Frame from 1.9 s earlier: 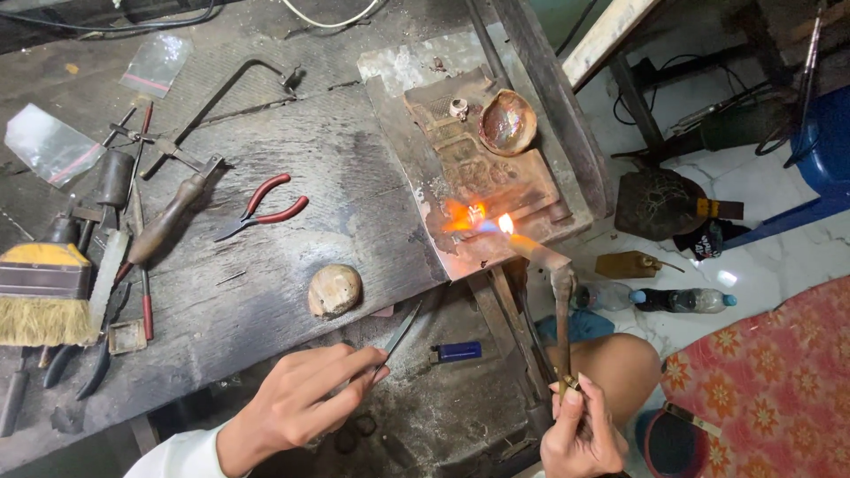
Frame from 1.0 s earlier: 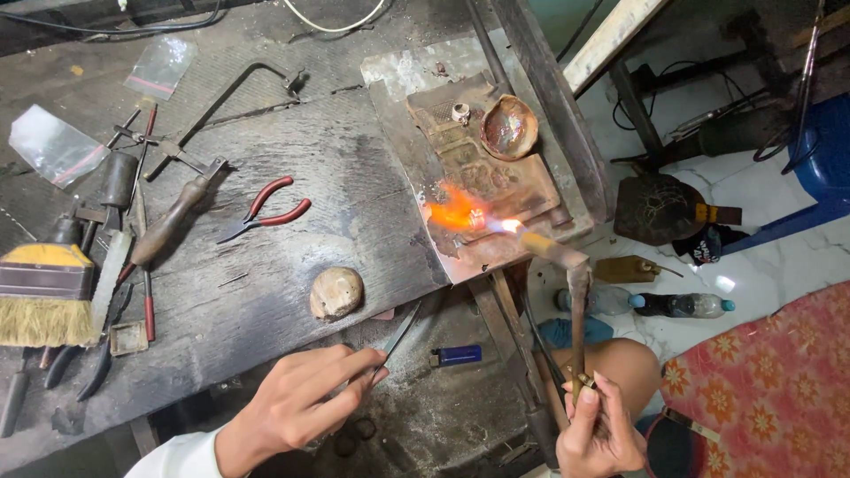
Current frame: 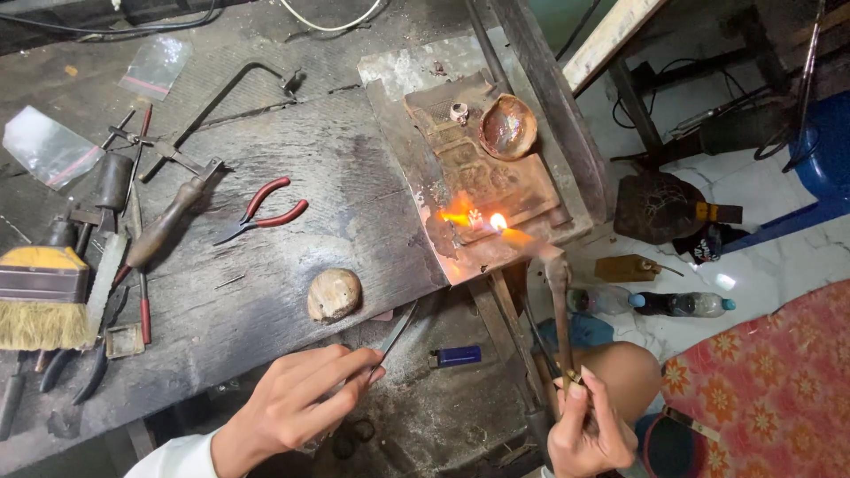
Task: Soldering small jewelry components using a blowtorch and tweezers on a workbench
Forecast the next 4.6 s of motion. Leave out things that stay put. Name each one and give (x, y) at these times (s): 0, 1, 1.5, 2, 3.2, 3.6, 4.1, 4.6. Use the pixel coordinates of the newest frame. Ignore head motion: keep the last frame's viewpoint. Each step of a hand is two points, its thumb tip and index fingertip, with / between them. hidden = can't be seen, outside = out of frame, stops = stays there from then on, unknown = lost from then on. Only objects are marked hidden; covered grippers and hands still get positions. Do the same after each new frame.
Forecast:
brass blowtorch: (562, 321) (559, 318) (571, 312) (623, 266) (531, 21) stops
steel tweezers: (393, 339) (397, 337) (397, 335) (397, 341) (378, 339) (424, 369) (530, 249) (522, 241)
left hand: (375, 372)/(351, 384) (374, 370)/(354, 377) (374, 371)/(357, 375) (373, 376)/(347, 386) (363, 376)/(332, 392) (378, 421)/(373, 400) (372, 427)/(399, 402) (368, 419)/(387, 394)
right hand: (584, 380)/(585, 372) (584, 383)/(587, 375) (596, 378)/(597, 368) (642, 318)/(645, 317) (505, 185)/(503, 199) (396, 393)/(384, 379) (536, 261)/(534, 252) (523, 249)/(522, 244)

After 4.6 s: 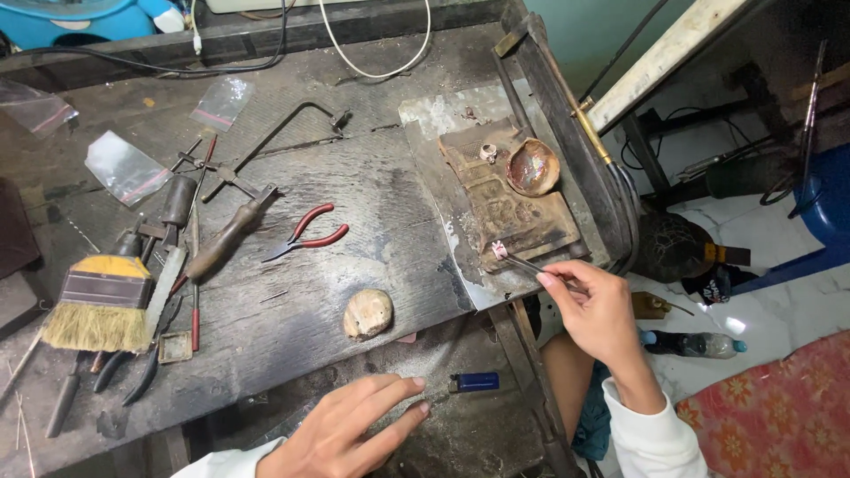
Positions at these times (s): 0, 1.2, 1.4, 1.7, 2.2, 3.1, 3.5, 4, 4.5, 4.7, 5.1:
steel tweezers: (542, 272) (502, 270) (496, 270) (496, 273) (518, 246) (557, 232) (549, 230) (545, 230) (504, 255) (484, 287) (485, 300)
silver pronged ring: (499, 250) (451, 262) (447, 262) (444, 268) (476, 230) (510, 206) (508, 201) (506, 200) (464, 233) (439, 271) (439, 279)
right hand: (542, 280)/(542, 274) (515, 268)/(516, 268) (513, 266)/(518, 268) (515, 267)/(520, 269) (526, 248)/(525, 246) (558, 233)/(556, 235) (549, 228)/(546, 234) (543, 226)/(540, 230) (508, 255)/(507, 256) (494, 284)/(495, 287) (501, 301)/(504, 300)

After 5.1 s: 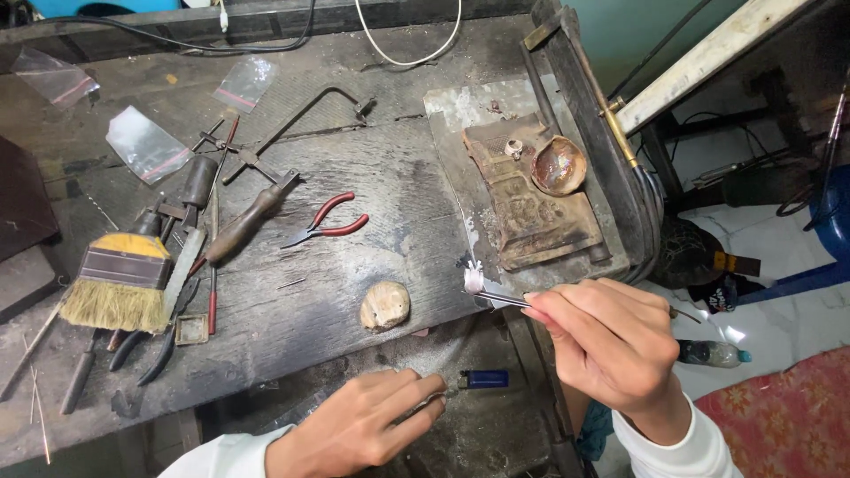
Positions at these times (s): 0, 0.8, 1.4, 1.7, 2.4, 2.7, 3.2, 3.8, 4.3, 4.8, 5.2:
steel tweezers: (518, 301) (535, 290) (540, 279) (534, 275) (535, 275) (541, 278) (566, 288) (561, 278) (522, 286) (531, 295) (580, 265)
silver pronged ring: (474, 278) (498, 261) (523, 238) (528, 243) stops
right hand: (536, 304)/(538, 303) (556, 294)/(557, 291) (543, 283)/(548, 285) (536, 276)/(541, 290) (536, 281)/(543, 281) (544, 285)/(551, 285) (559, 286)/(568, 284) (553, 274)/(562, 281) (516, 284)/(523, 307) (519, 290)/(533, 296) (582, 268)/(587, 263)

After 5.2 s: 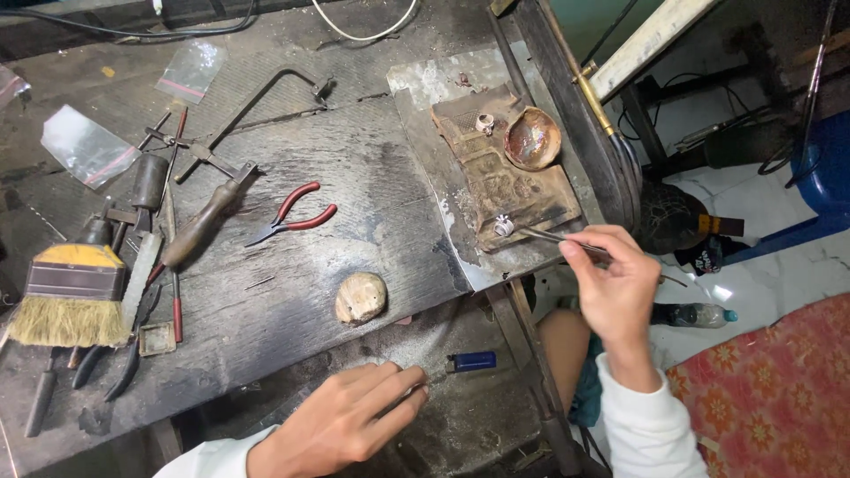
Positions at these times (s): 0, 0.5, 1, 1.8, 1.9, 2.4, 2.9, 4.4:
steel tweezers: (560, 240) (544, 234) (538, 230) (538, 228) (537, 227) (540, 226) (534, 224) (554, 235)
right hand: (563, 243)/(567, 238) (554, 235)/(553, 231) (557, 222)/(553, 228) (549, 220)/(547, 229) (556, 216)/(550, 228) (564, 209)/(550, 221) (560, 209)/(545, 218) (567, 240)/(566, 233)

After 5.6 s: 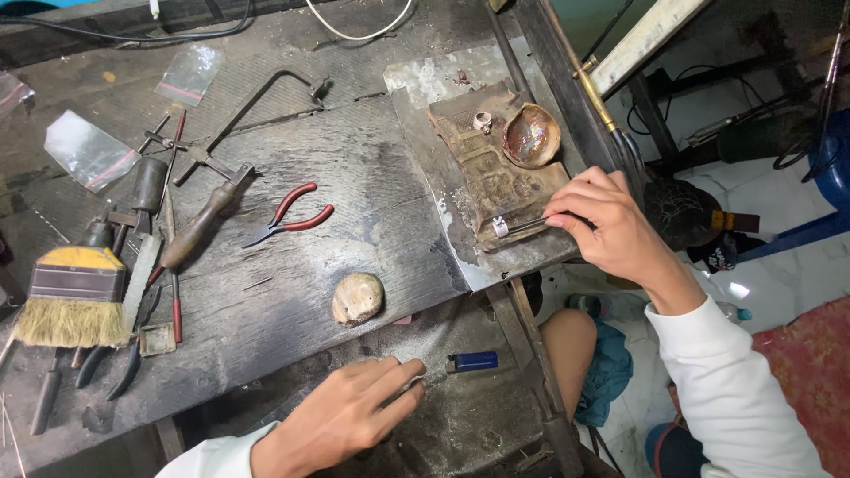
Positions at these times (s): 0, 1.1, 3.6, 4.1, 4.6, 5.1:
brass blowtorch: (566, 45) (566, 45) (579, 232) (605, 276) (602, 284) (599, 290)
steel tweezers: (537, 223) (399, 269) stops
blue lighter: (471, 361) (471, 361) hidden hidden (604, 261) (589, 230)
left hand: (407, 395)/(414, 389) (404, 408)/(415, 395) (583, 351)/(585, 309) (602, 385)/(604, 351) (600, 390)/(602, 356) (601, 395)/(600, 361)
right hand: (549, 218)/(548, 219) (546, 195)/(542, 199) (545, 475)/(529, 461) (607, 267)/(589, 275) (577, 241)/(573, 252) (562, 223)/(566, 202)

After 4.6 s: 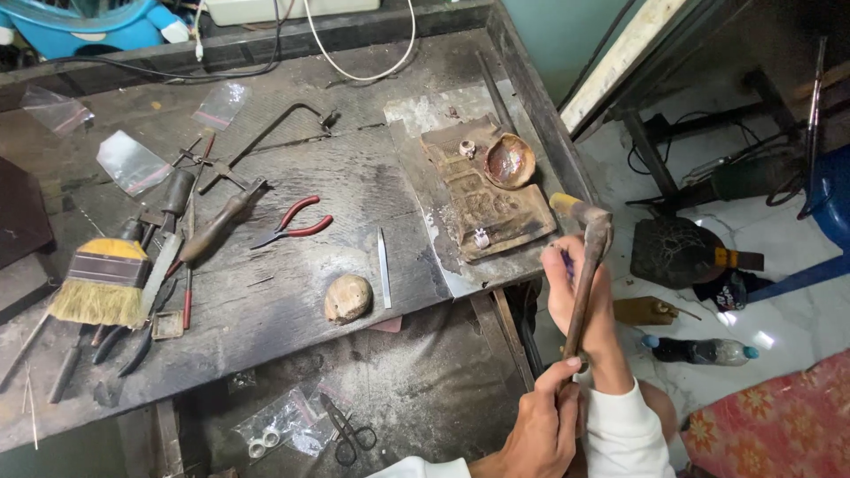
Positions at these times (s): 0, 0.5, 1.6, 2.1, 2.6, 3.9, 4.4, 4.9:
brass blowtorch: (583, 297) (581, 303) (584, 311) (590, 311) (570, 317) (570, 341) (557, 348) (556, 347)
steel tweezers: (384, 268) (384, 268) (384, 268) (384, 268) (384, 268) (384, 268) (393, 266) (392, 313)
blue lighter: (567, 263) (559, 240) (553, 240) (558, 240) (524, 297) (471, 362) stops
left hand: (573, 392)/(575, 359) (575, 398)/(573, 365) (574, 406)/(577, 375) (578, 411)/(581, 378) (571, 416)/(568, 390) (380, 330)/(400, 283) (376, 335)/(394, 298) (394, 347)/(395, 332)
right hand: (550, 250)/(550, 262) (540, 236)/(546, 218) (534, 234)/(544, 261) (542, 237)/(541, 251) (508, 306)/(513, 293) (579, 409)/(589, 398) (573, 412)/(583, 403) (571, 410)/(581, 401)

